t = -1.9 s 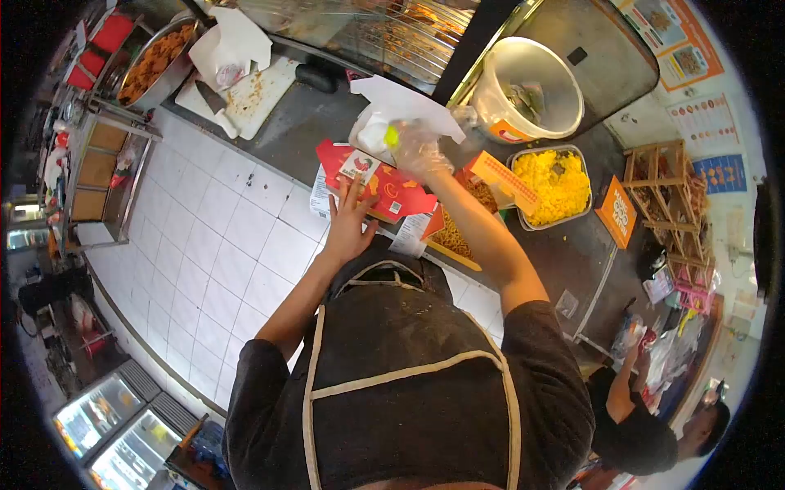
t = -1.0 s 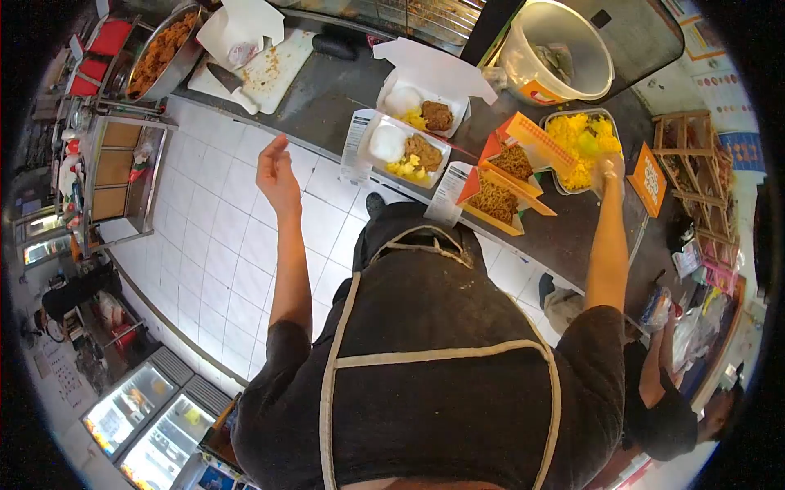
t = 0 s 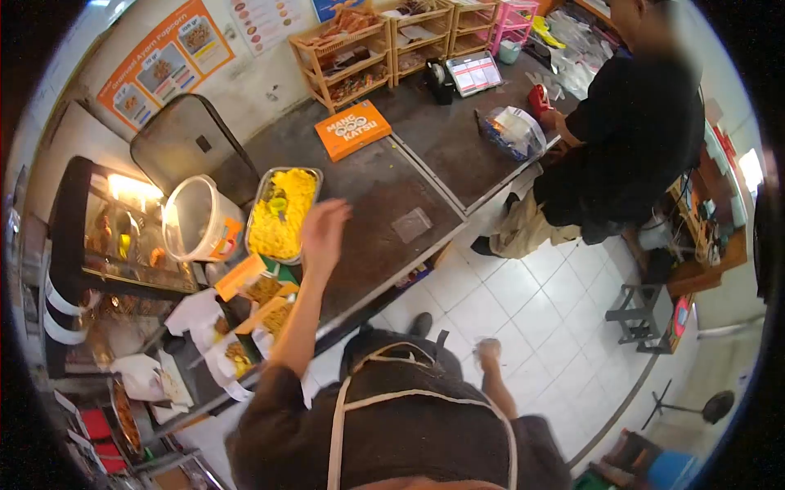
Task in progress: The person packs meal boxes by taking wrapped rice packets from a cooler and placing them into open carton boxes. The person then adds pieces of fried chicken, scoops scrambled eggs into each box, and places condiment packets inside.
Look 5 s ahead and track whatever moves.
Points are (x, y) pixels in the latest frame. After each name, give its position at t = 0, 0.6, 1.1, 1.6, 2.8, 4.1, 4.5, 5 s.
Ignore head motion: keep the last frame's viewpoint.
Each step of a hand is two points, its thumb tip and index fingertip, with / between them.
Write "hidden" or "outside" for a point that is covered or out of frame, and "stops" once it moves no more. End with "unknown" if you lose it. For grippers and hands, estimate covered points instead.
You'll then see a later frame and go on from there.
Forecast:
clear sauce packets: hidden hidden hidden hidden (455, 85) (388, 237) (363, 339) (285, 423)
left hand: (340, 218)/(341, 209) (547, 215)/(547, 215) (414, 60)/(414, 61) (412, 58)/(411, 56) (440, 81)/(442, 77) (370, 240)/(375, 230) (347, 348)/(354, 341) (272, 426)/(277, 423)
right hand: (480, 345)/(479, 347) (501, 354)/(502, 351) (530, 332)/(530, 332) (534, 286)/(538, 286) (529, 172)/(527, 171) (441, 88)/(436, 86) (400, 213)/(387, 220) (360, 324)/(358, 330)

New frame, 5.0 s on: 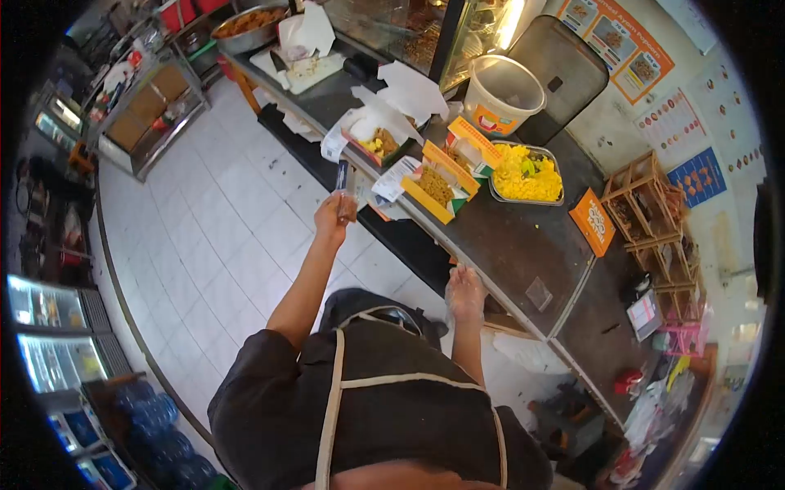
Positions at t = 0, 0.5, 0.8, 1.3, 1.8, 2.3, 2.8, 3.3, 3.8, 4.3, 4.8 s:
orange noodle box with receipt: (434, 190) (434, 190) (434, 190) (434, 190) (435, 192) (475, 237) (550, 293) stops
orange noodle box: (464, 153) (464, 153) (464, 153) (464, 153) (464, 153) (464, 153) (464, 153) (466, 164) (457, 186) (533, 210) (583, 255)
clear sauce packets: (346, 206) (347, 117) (331, 65) hidden hidden hidden hidden hidden hidden hidden hidden
left hand: (338, 191)/(346, 197) (343, 106)/(348, 106) (325, 55)/(331, 57) (425, 91)/(429, 91) (411, 194)/(412, 180) (452, 226)/(456, 217) (533, 281)/(536, 272) (444, 156)/(438, 146) (437, 181)/(429, 180) (509, 182)/(503, 181) (566, 236)/(562, 233)
right hand: (474, 272)/(468, 270) (456, 256)/(454, 256) (450, 247)/(447, 248) (460, 221)/(457, 224) (450, 200)/(457, 210) (495, 261)/(499, 262) (564, 312)/(563, 318) (495, 221)/(495, 226) (474, 209)/(475, 218) (538, 241)/(540, 244) (617, 295)/(615, 298)

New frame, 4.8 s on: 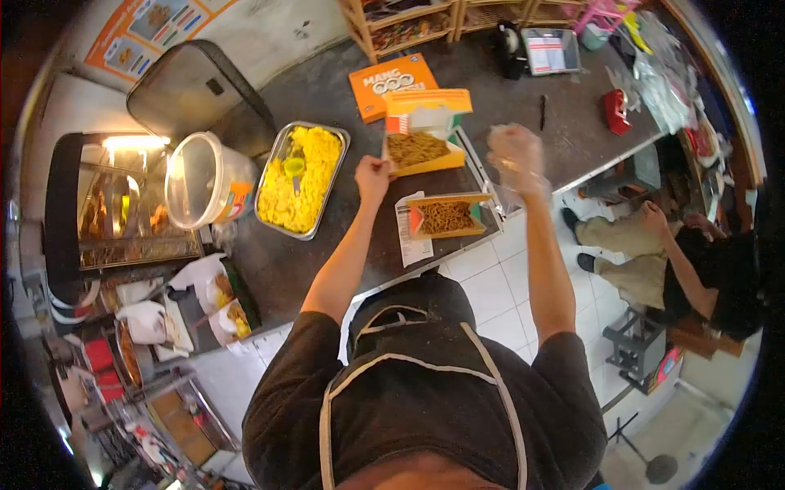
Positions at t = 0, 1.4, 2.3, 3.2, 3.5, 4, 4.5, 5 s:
meal box with receipt: (232, 323) (250, 313) (361, 264) (335, 277) stops
meal box with dark chicken: (208, 285) (208, 285) (208, 285) (278, 281) (275, 272) stops
orange noodle box: (420, 145) (403, 160) stops
left hand: (384, 161)/(379, 165) (246, 341)/(234, 332) (260, 293)/(236, 284) (292, 309)/(294, 304) (235, 341)/(233, 338) (310, 401)/(312, 404) (259, 393)/(262, 392) (149, 343)/(146, 343)
right hand: (493, 142)/(497, 143) (265, 318)/(272, 312) (394, 260)/(404, 263) (378, 319)/(383, 319) (339, 332)/(344, 331) (198, 370)/(204, 369) (181, 352)/(187, 348) (152, 325)/(153, 319)

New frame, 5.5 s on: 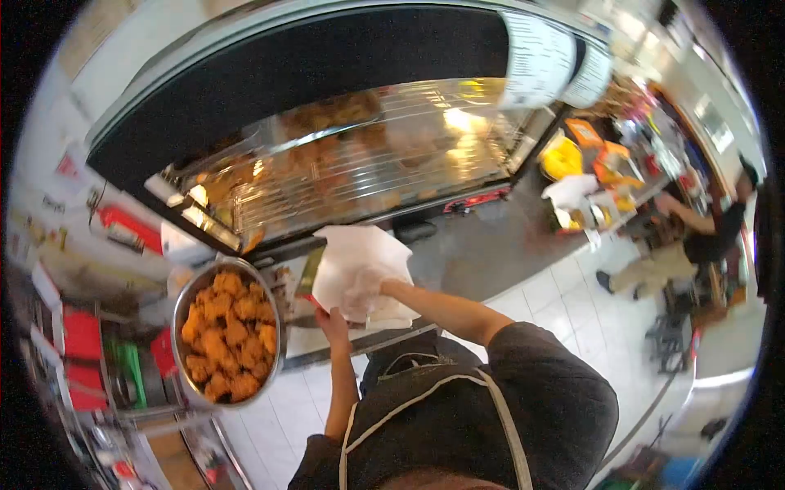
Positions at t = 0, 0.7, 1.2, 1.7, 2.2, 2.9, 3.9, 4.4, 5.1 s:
white-lined carton box: (358, 272) (485, 253) (490, 243) (492, 237) (487, 237) (495, 238) (493, 234) stops
left hand: (336, 305)/(330, 299) (471, 285)/(474, 285) (492, 278)/(484, 288) (467, 259)/(463, 263) (471, 260)/(471, 262) (469, 261)/(471, 264) (478, 259)/(472, 262) (476, 257)/(469, 260) (447, 310)/(446, 311)
right hand: (355, 280)/(359, 275) (490, 251)/(484, 254) (497, 252)/(499, 245) (525, 234)/(525, 246) (516, 222)/(514, 223) (522, 216)/(521, 223) (525, 238)/(526, 241) (530, 223)/(531, 230) (568, 220)/(557, 222)

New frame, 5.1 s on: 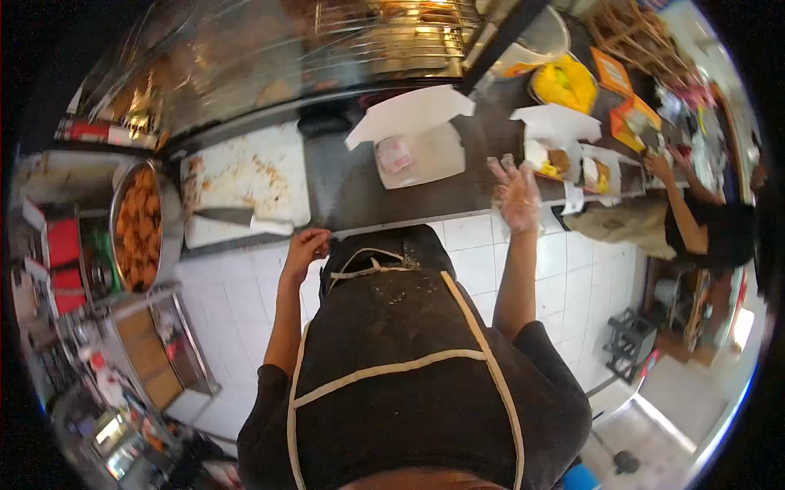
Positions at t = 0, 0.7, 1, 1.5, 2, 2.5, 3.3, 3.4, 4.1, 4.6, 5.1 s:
fried chicken piece: hidden hidden hidden hidden hidden hidden (152, 130) (159, 148) (374, 183) (431, 134) (422, 154)
black stone pestle: (324, 125) (324, 125) (324, 125) (324, 125) (324, 125) (324, 125) (324, 125) (324, 125) (324, 125) (324, 125) (320, 150)
left hand: (322, 231)/(326, 231) (297, 327)/(301, 326) (239, 309)/(242, 306) (240, 337)/(246, 335) (250, 332)/(256, 328) (272, 365)/(278, 363) (271, 354)/(277, 353) (268, 351)/(273, 349) (220, 292)/(223, 288) (272, 317)/(276, 314) (270, 316)/(274, 312)
right hand: (523, 163)/(507, 159) (346, 168)/(335, 148) (186, 216)/(194, 183) (176, 140)/(179, 110) (163, 123)/(164, 105) (181, 95)/(193, 80) (154, 144)/(156, 129) (158, 164)/(158, 153) (341, 175)/(349, 166) (387, 137)/(386, 118) (309, 157)/(323, 139)

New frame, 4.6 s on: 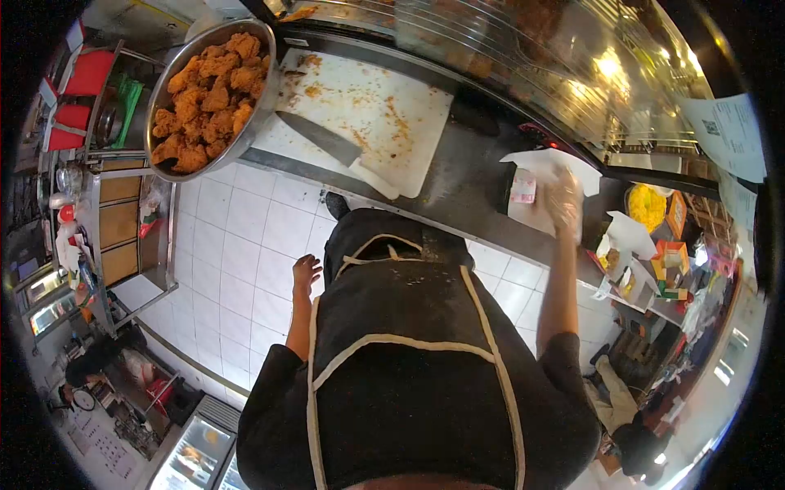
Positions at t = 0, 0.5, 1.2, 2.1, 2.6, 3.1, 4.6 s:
fried chicken piece: (561, 196) (541, 209) stops
black stone pestle: (475, 119) (462, 140) (580, 255) (572, 205) (538, 192) (344, 81) (344, 81)
left hand: (311, 256)/(313, 253) (303, 251)/(306, 248) (307, 198)/(310, 192) (315, 228)/(316, 217) (301, 236)/(300, 230) (305, 227)/(303, 220) (568, 223)/(568, 210)
right hand: (539, 180)/(545, 165) (454, 141)/(471, 134) (569, 260)/(582, 247) (562, 219)/(566, 210) (539, 203)/(539, 183) (404, 148)/(432, 130) (586, 326)/(587, 316)

